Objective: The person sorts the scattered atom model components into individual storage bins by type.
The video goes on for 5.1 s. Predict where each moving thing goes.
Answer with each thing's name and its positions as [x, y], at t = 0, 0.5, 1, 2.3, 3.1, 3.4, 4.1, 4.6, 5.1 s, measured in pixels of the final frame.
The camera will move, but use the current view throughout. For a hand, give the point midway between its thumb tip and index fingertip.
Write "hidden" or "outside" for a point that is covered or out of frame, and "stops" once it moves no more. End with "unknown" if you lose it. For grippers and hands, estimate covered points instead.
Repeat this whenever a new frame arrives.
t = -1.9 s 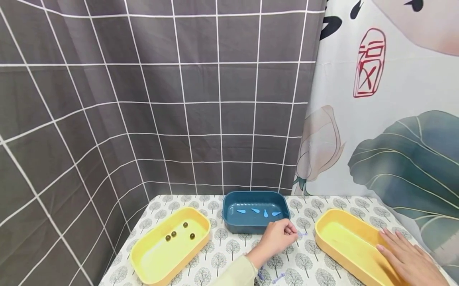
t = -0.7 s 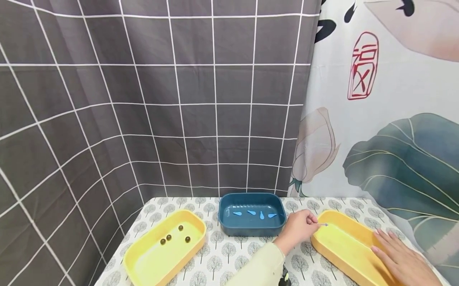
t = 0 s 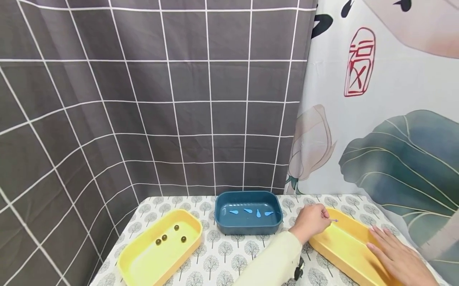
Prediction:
left hand: [334, 222] [336, 222] [334, 223] [317, 238] [297, 248] [289, 251] [272, 256] [263, 257] [255, 261]

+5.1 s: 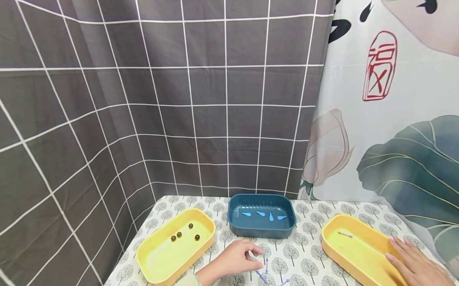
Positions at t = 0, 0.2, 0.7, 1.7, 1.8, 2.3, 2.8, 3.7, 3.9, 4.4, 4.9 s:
purple bond stick: [262, 277] [262, 277] [262, 277] [262, 277] [262, 277] [264, 274] [269, 267] [281, 260] [286, 259] [295, 258] [305, 255]
left hand: [266, 263] [264, 267] [261, 274] [262, 279] [262, 279] [262, 275] [267, 269] [280, 262] [284, 261] [294, 258] [303, 254]

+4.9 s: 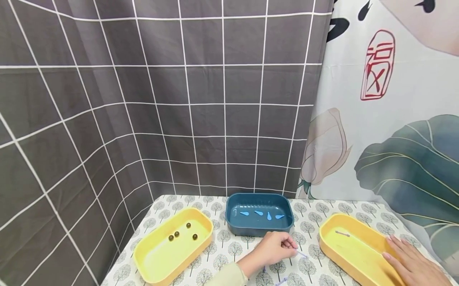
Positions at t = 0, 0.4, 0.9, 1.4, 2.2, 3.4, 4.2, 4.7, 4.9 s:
purple bond stick: [302, 254] [312, 250] [322, 245] [333, 243] [350, 238] stops
left hand: [301, 253] [312, 250] [322, 246] [332, 241] [350, 238] [352, 235] [338, 242] [327, 247] [324, 249]

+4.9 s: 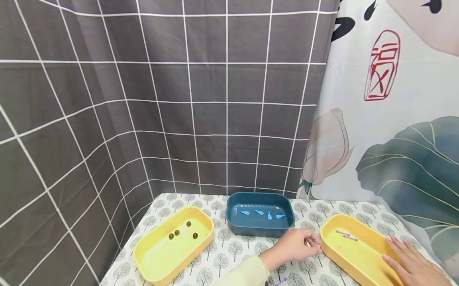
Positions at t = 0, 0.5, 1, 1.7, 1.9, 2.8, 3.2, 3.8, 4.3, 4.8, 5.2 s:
purple bond stick: [265, 264] [265, 264] [265, 264] [265, 264] [265, 264] [265, 264] [265, 264] [266, 265] [268, 268] [271, 266] [277, 259]
left hand: [325, 250] [318, 252] [304, 249] [285, 251] [279, 253] [268, 259] [268, 261] [269, 263] [267, 265] [266, 262] [277, 257]

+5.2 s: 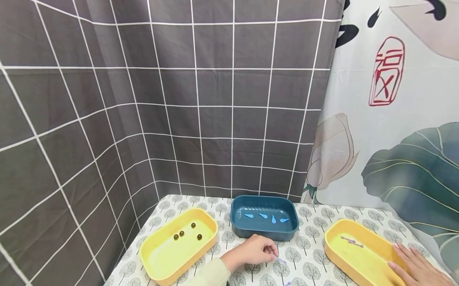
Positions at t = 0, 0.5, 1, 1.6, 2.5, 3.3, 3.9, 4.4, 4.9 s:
purple bond stick: [280, 261] [290, 258] [300, 255] [310, 252] [324, 246] [348, 243] [363, 244] [363, 242] [360, 245]
left hand: [280, 260] [291, 261] [299, 258] [309, 254] [323, 249] [348, 246] [361, 247] [362, 246] [358, 241]

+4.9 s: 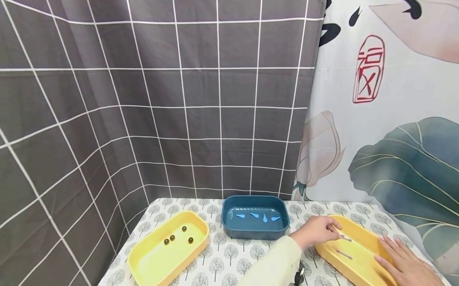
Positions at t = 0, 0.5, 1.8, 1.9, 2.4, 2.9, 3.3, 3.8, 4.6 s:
left hand: [346, 236] [339, 237] [323, 254] [322, 255] [307, 261] [288, 270] [278, 274] [272, 284] outside

